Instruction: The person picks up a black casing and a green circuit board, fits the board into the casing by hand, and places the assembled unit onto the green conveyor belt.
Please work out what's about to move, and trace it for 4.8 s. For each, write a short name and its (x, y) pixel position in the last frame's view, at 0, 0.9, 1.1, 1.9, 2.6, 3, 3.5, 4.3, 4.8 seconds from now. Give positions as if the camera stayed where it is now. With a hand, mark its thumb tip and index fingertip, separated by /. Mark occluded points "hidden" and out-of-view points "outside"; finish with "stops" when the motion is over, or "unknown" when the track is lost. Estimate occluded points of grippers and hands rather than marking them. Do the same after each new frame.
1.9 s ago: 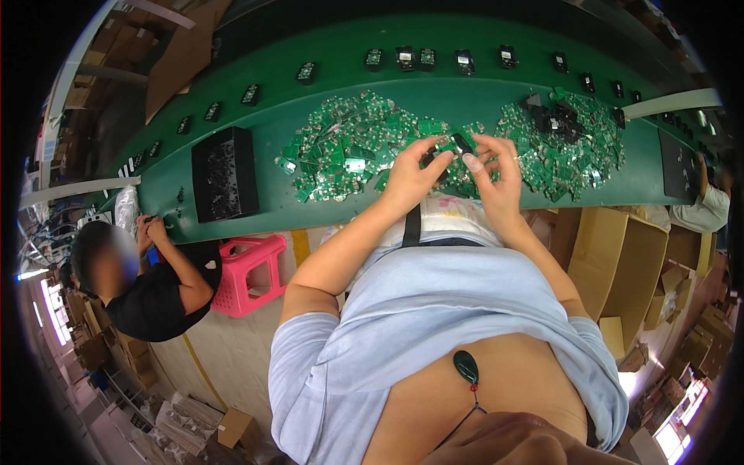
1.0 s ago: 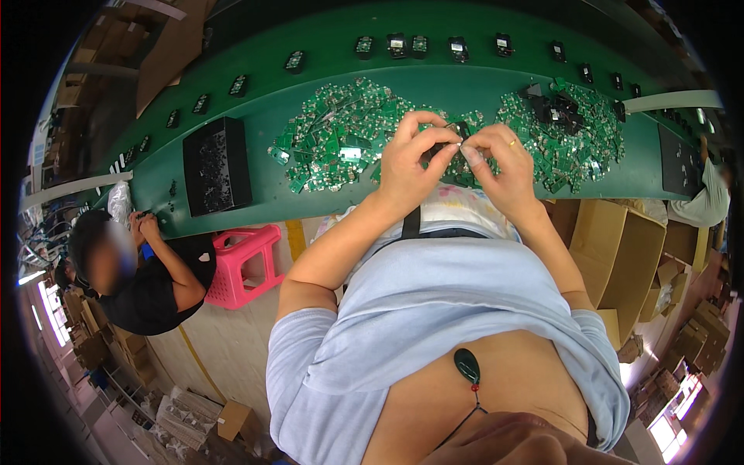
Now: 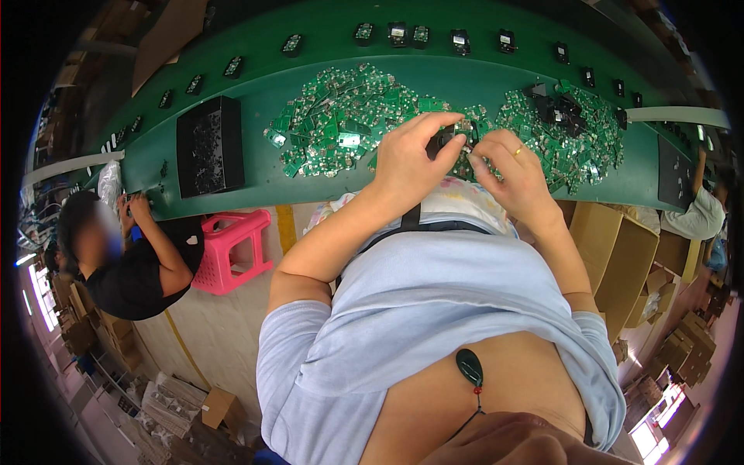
black casing: (449, 138) (449, 138) (449, 138) (450, 119) (445, 125) (459, 115) (456, 94) (456, 43) (438, 33)
green circuit board: (466, 130) (466, 130) (466, 130) (461, 118) (450, 139) (463, 113) (456, 92) (456, 42) (438, 31)
black casing: (398, 34) (398, 34) (398, 34) (398, 34) (398, 34) (398, 34) (398, 34) (373, 32) (409, 59)
left hand: (460, 138)/(461, 115) (459, 139)/(462, 116) (460, 140)/(462, 117) (453, 132)/(448, 104) (444, 134)/(446, 125) (455, 126)/(452, 118) (449, 113)/(447, 111) (366, 42)/(367, 33) (386, 101)/(380, 101)
right hand: (476, 157)/(482, 150) (476, 157)/(482, 150) (475, 155)/(481, 146) (466, 145)/(476, 114) (468, 149)/(463, 143) (471, 126)/(473, 120) (464, 116)/(464, 105) (464, 49)/(470, 53) (420, 102)/(422, 81)

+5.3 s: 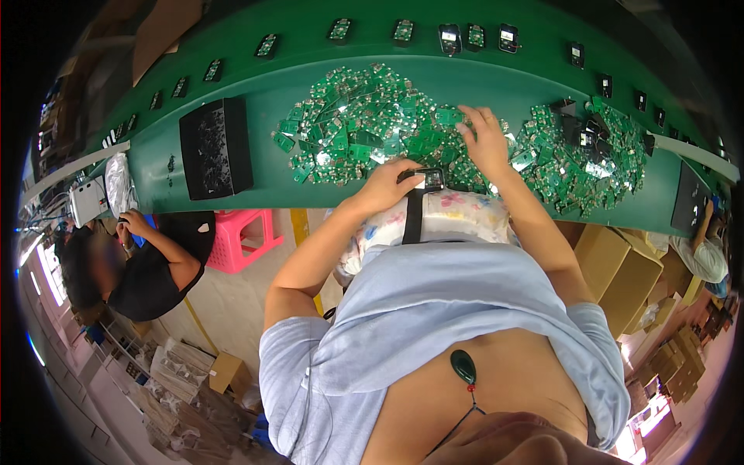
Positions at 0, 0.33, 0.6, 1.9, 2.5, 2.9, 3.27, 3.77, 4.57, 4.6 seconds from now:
black casing: (424, 179) (412, 154) (425, 154) (441, 197) (455, 187) (447, 198) (445, 210) (443, 203) (434, 215) (434, 215)
green circuit board: hidden (452, 119) (477, 139) (471, 176) (458, 164) (461, 172) (468, 183) (468, 183) (466, 189) (466, 189)
left hand: (416, 177)/(420, 167) (408, 149)/(414, 144) (421, 143)/(430, 140) (449, 166)/(462, 159) (457, 167)/(456, 155) (457, 177)/(457, 152) (462, 187)/(468, 178) (460, 179)/(464, 164) (460, 189)/(464, 176) (461, 190)/(465, 178)
right hand: (461, 126)/(462, 112) (465, 124)/(465, 114) (471, 139)/(471, 134) (486, 193)/(492, 170) (475, 190)/(487, 168) (479, 190)/(481, 182) (480, 190)/(485, 192) (481, 188)/(486, 186) (476, 197)/(480, 197) (477, 196)/(480, 196)

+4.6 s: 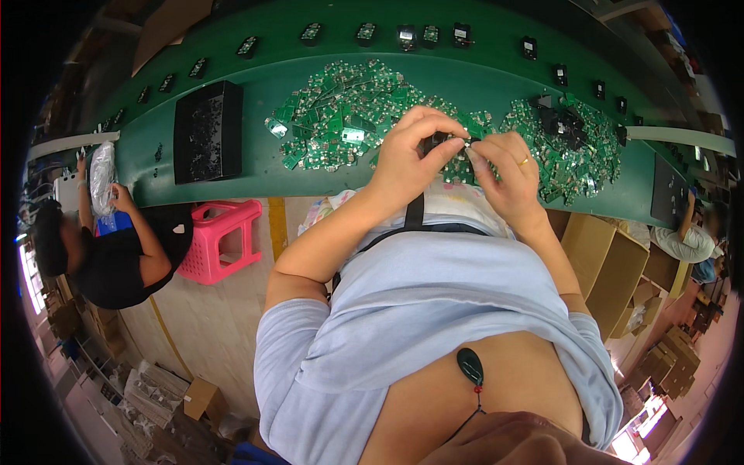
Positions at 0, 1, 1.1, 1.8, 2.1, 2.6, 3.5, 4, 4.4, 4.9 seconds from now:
black casing: (443, 143) (441, 136) (439, 137) (433, 134) (430, 133) (429, 137) (430, 138) (424, 118) (437, 137) (457, 159)
green circuit board: (464, 142) (453, 131) (455, 132) (450, 131) (450, 130) hidden hidden (435, 116) (466, 130) (456, 160)
left hand: (459, 144)/(462, 132) (445, 131)/(443, 120) (447, 130)/(447, 118) (448, 129)/(446, 116) (448, 129)/(447, 115) (449, 134)/(451, 120) (450, 132)/(451, 119) (430, 111)/(426, 99) (428, 132)/(426, 111) (454, 165)/(459, 149)
right hand: (474, 151)/(479, 144) (467, 158)/(470, 151) (467, 159)/(469, 153) (467, 156)/(475, 151) (467, 155)/(473, 148) (466, 154)/(466, 145) (467, 155)/(460, 144) (450, 136)/(455, 123) (479, 132)/(486, 111) (471, 178)/(463, 169)

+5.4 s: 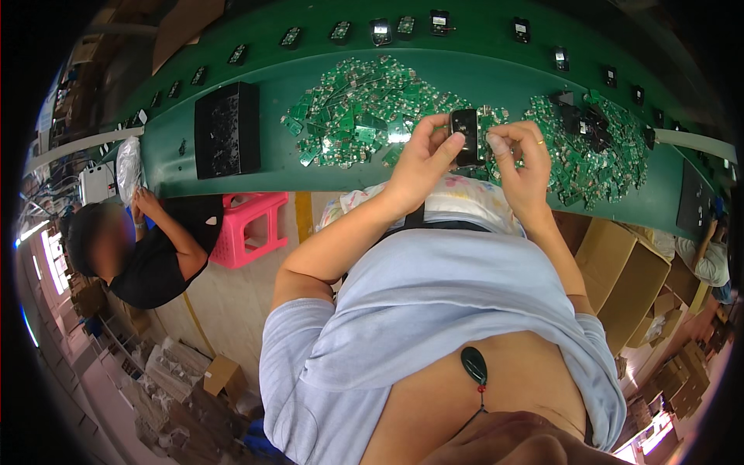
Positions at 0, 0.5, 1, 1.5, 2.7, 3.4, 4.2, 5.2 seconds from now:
black casing: (464, 136) (463, 114) (458, 76) (474, 32) (446, 26) stops
green circuit board: (481, 136) (464, 110) (457, 73) (474, 31) (446, 25) stops
black casing: (380, 31) (380, 31) (380, 31) hidden (443, 144) (470, 164) (461, 139) (456, 149)
green circuit board: hidden hidden hidden hidden (506, 126) (508, 141) (524, 123) (467, 137)
left hand: (460, 134)/(456, 122) (465, 130)/(455, 110) (461, 90)/(457, 82) (375, 29)/(379, 18) (431, 139)/(434, 136) (460, 153)/(473, 149) (452, 135)/(450, 125) (465, 139)/(456, 134)
right hand: (492, 138)/(497, 132) (472, 130)/(477, 127) (468, 107)/(477, 90) (482, 40)/(485, 42) (511, 128)/(507, 112) (502, 145)/(503, 140) (529, 132)/(523, 120) (481, 154)/(487, 131)

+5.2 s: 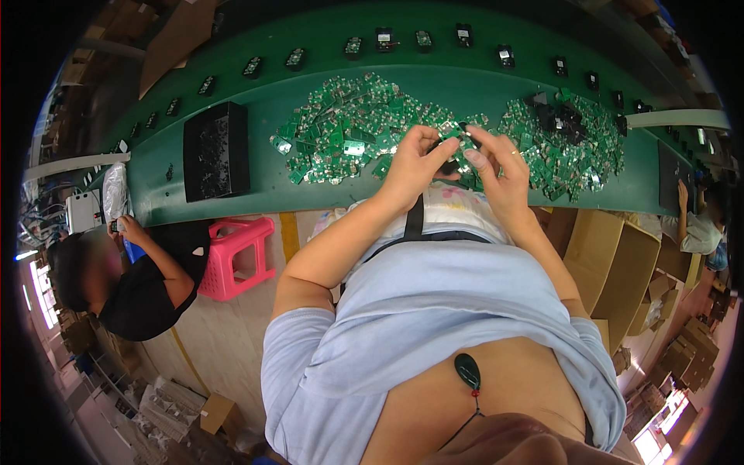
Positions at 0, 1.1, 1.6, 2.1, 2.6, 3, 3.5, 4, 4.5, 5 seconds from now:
black casing: (449, 145) (446, 151) (446, 147) (441, 146) (440, 149) (442, 147) (435, 146) (439, 138) (444, 144) (441, 119)
green circuit board: (456, 137) (466, 143) (458, 142) (455, 137) (457, 139) (459, 135) (449, 130) (441, 158) (456, 143) (441, 118)
left hand: (455, 139)/(444, 136) (457, 149)/(459, 141) (456, 142)/(449, 125) (452, 143)/(448, 127) (455, 146)/(451, 129) (454, 143)/(451, 128) (428, 132)/(432, 115) (443, 139)/(441, 134) (441, 142)/(442, 136) (435, 125)/(431, 116)
right hand: (471, 151)/(474, 129) (477, 152)/(481, 149) (476, 154)/(482, 150) (476, 157)/(476, 151) (478, 159)/(477, 155) (469, 148)/(475, 146) (469, 142)/(477, 120) (464, 169)/(461, 149) (465, 149)/(468, 142) (450, 136)/(451, 119)

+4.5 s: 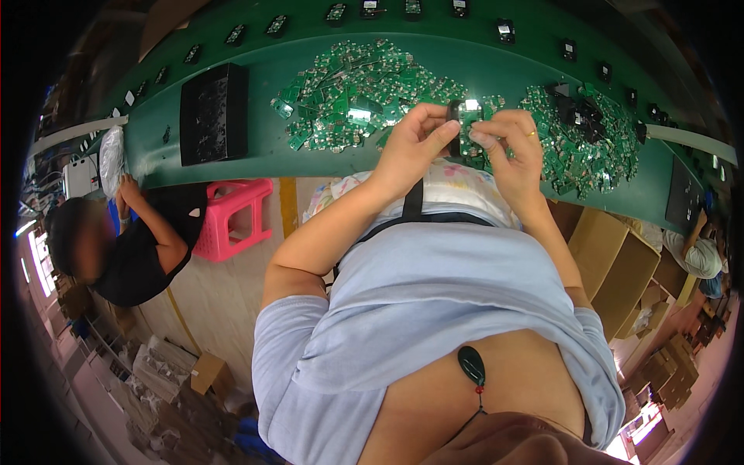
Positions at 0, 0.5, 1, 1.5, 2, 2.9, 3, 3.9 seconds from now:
black casing: (457, 127) (457, 103) (465, 50) (465, 28) (453, 18) stops
green circuit board: (471, 127) (456, 101) (464, 48) (464, 27) (453, 17) stops
black casing: (371, 7) (371, 7) (371, 7) (393, 37) (420, 77) (437, 118) (442, 115) (473, 123)
green circuit board: hidden hidden hidden hidden hidden (502, 115) (500, 119) (491, 136)
left hand: (453, 122)/(455, 115) (448, 103)/(445, 93) (464, 53)/(457, 49) (361, 20)/(363, 9) (410, 80)/(408, 70) (421, 114)/(426, 114) (428, 116)/(432, 114) (459, 120)/(460, 114)
right hand: (479, 132)/(483, 126) (464, 116)/(467, 98) (472, 59)/(473, 60) (472, 36)/(476, 43) (438, 73)/(447, 59) (507, 121)/(507, 108) (506, 125)/(507, 113) (493, 131)/(488, 119)

